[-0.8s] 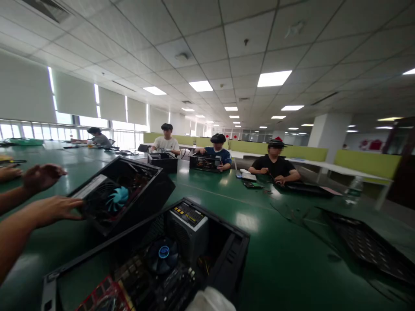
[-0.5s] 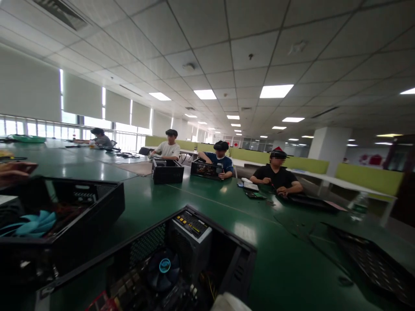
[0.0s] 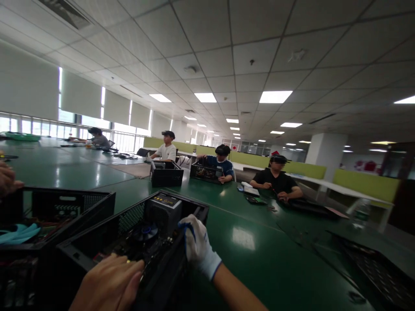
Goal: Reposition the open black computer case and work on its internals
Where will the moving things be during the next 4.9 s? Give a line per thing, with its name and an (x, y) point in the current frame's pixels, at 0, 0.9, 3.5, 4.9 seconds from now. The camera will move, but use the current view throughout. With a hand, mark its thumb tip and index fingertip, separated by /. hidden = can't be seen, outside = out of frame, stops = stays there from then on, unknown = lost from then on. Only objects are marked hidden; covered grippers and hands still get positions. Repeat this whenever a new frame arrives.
open black computer case with dark fan and yellow-labelled power supply: (139, 246) (158, 250) (107, 173) (107, 173)
open black computer case with drive bays and orange cables: (206, 173) (206, 173) (206, 173) (211, 196)
right hand: (189, 230)/(180, 227) (244, 287)/(239, 278) unknown

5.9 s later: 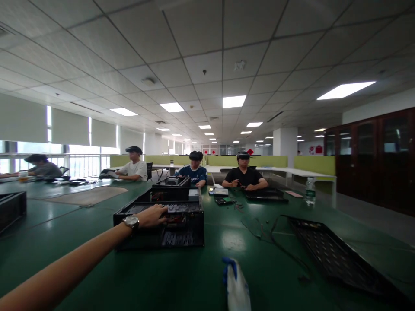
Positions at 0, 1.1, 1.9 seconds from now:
open black computer case with drive bays and orange cables: (162, 219) (47, 260) (77, 250)
open black computer case with plain sides: (172, 185) (172, 185) (167, 212)
left hand: (167, 218)/(168, 212) (107, 217)/(116, 210) (177, 207)/(175, 202)
right hand: (230, 264)/(226, 261) (88, 289)/(86, 273) (235, 242)/(231, 239)

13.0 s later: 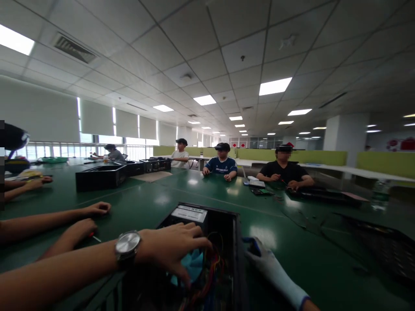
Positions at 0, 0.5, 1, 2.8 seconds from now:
open black computer case with teal fan: (191, 259) (188, 262) (194, 257) (179, 292)
left hand: (190, 298)/(209, 257) (164, 294)/(200, 278) (171, 293)/(210, 270) (128, 259)/(181, 224)
right hand: (245, 251)/(245, 243) (209, 242)/(202, 226) (213, 263)/(209, 245) (162, 282)/(162, 275)

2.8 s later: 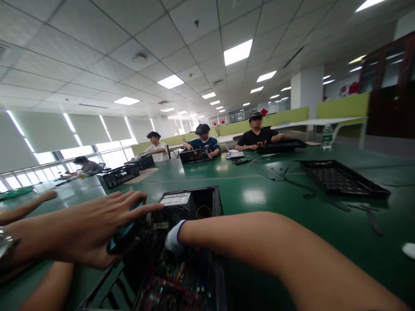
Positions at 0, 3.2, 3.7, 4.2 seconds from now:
open black computer case with drive bays and orange cables: (196, 156) hidden (222, 194) (235, 206)
open black computer case with teal fan: (172, 255) (145, 198) stops
right hand: (157, 254)/(158, 250) (267, 182)/(270, 185) (271, 184)/(272, 186) (316, 193)/(315, 197)

